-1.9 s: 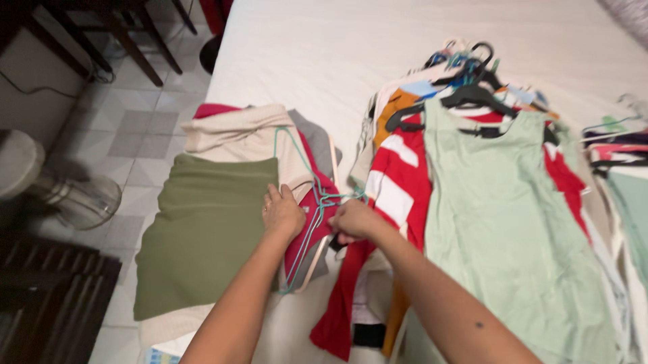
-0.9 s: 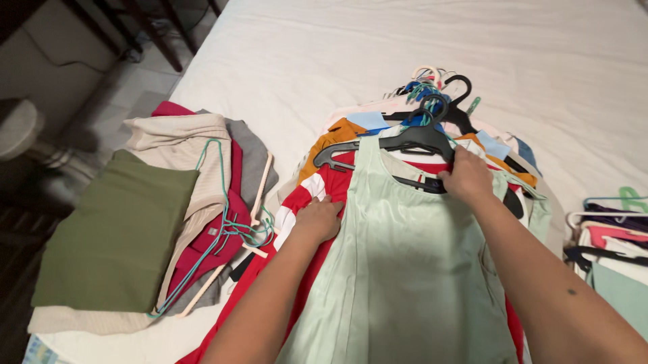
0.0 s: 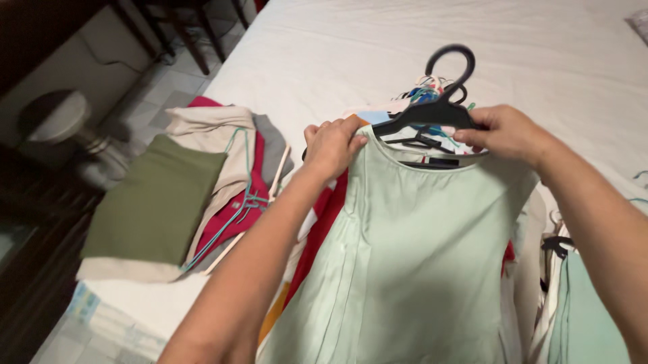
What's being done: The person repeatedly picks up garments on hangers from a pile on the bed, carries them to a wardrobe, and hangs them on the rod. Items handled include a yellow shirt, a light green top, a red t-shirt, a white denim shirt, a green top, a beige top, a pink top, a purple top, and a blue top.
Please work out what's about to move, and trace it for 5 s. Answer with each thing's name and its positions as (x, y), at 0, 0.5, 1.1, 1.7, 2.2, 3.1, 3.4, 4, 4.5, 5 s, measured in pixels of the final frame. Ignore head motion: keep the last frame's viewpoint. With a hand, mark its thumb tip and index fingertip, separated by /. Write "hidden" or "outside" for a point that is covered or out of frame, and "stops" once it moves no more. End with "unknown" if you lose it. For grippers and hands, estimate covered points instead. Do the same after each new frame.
light green sleeveless top on black hanger: (415, 258) (361, 348) outside outside hidden hidden hidden hidden hidden hidden
left hand: (364, 140)/(361, 128) (257, 176)/(245, 155) outside unknown
right hand: (458, 140)/(460, 143) (384, 178)/(381, 174) (55, 174)/(87, 130) unknown

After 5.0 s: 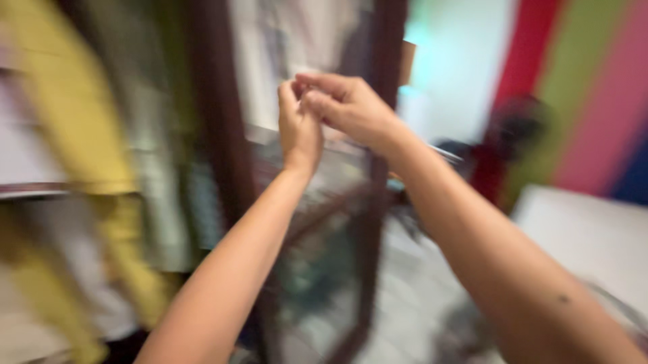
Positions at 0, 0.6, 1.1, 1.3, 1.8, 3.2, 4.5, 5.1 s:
red t-shirt with white collar on black hanger: outside outside outside outside outside outside (510, 237) (542, 248)
left hand: (310, 90)/(305, 80) (598, 262)/(589, 264) outside outside outside outside (571, 242)/(544, 231) (566, 244)/(542, 231)
right hand: (310, 97)/(299, 84) outside outside outside outside outside (585, 217)/(582, 217) (544, 205)/(543, 208)

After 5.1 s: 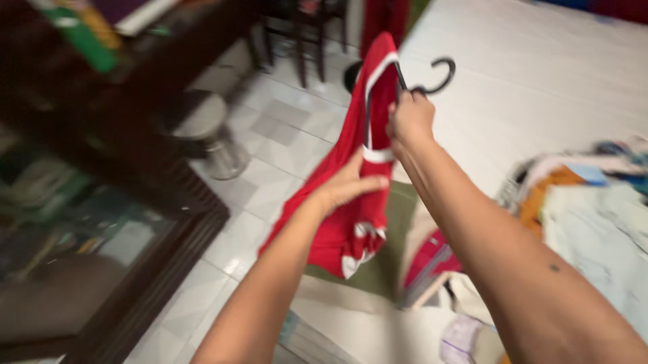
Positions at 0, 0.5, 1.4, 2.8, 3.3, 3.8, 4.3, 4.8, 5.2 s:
red t-shirt with white collar on black hanger: (344, 192) (157, 54) (351, 202) (322, 209) stops
pale denim shirt on teal hanger: (602, 248) (602, 248) (602, 248) (602, 248) outside outside outside outside outside
cream white blouse on teal hanger: hidden hidden (543, 274) (543, 274) (543, 274) (543, 274) (543, 274) (627, 220) (629, 203)
left hand: (387, 185)/(379, 146) (201, 76)/(179, 13) (416, 268)/(410, 221) (529, 221)/(521, 194) (526, 209)/(514, 204) (546, 222)/(555, 209) (543, 203)/(541, 184) (570, 207)/(568, 197) (627, 213)/(613, 204)
right hand: (402, 93)/(397, 99) outside (444, 204)/(440, 206) (638, 236)/outside outside outside outside outside outside

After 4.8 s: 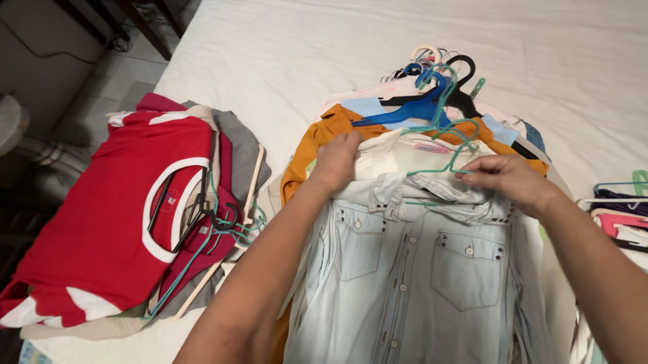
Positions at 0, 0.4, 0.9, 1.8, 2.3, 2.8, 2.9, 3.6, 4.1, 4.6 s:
pale denim shirt on teal hanger: (410, 268) (421, 275) (408, 292) (408, 266) (398, 328) hidden hidden hidden hidden hidden
cream white blouse on teal hanger: (400, 157) (378, 140) (383, 154) (380, 151) (290, 190) outside hidden hidden hidden hidden
left hand: (359, 151)/(360, 139) (379, 152)/(374, 142) (350, 195)/(352, 192) (348, 164)/(351, 155) (374, 159)/(374, 132) unknown
right hand: (466, 178)/(459, 174) (503, 120)/(497, 117) (454, 179)/(452, 177) (446, 147)/(450, 148) (453, 152)/(446, 163) unknown

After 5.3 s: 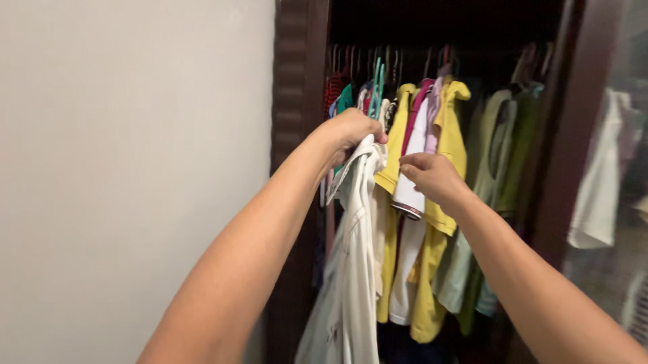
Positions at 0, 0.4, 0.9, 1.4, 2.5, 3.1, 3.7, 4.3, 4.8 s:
pale denim shirt on teal hanger: (339, 268) (318, 214) (313, 189) (307, 181) (422, 193) (416, 193) (403, 157) (401, 143) (398, 152)
cream white blouse on teal hanger: (364, 268) (354, 221) (354, 197) (352, 196) (448, 207) (445, 203) (422, 161) (417, 153) (410, 158)
left hand: (384, 135)/(383, 140) (373, 119)/(378, 123) (378, 112)/(380, 118) (381, 114)/(384, 123) (437, 103)/(436, 110) (427, 100)/(427, 111) (373, 117)/(370, 111) (395, 99)/(396, 102) (388, 95)/(388, 94)
right hand: (402, 164)/(400, 161) (406, 145)/(408, 123) (397, 117)/(406, 109) (436, 109)/(437, 109) (444, 106)/(432, 120) (427, 114)/(426, 116) (419, 74)/(417, 76) (410, 61)/(408, 64) (399, 80)/(398, 81)

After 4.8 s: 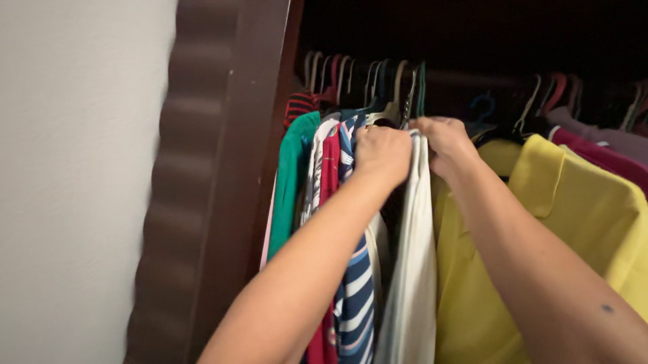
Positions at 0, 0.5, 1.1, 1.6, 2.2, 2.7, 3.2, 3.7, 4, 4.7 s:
pale denim shirt on teal hanger: (407, 253) (402, 314) (422, 286) (414, 324) outside outside outside outside outside hidden
cream white blouse on teal hanger: (423, 253) (416, 321) (465, 309) outside (460, 315) (507, 333) (447, 327) hidden hidden hidden
left hand: (396, 145)/(395, 144) (424, 154)/(425, 155) (324, 264)/(320, 250) (364, 281)/(367, 272) (367, 360)/(374, 349) outside outside outside unknown
right hand: (415, 123)/(412, 124) (425, 138)/(424, 120) (465, 240)/(459, 215) (425, 309)/(424, 287) outside/(440, 354) outside outside unknown

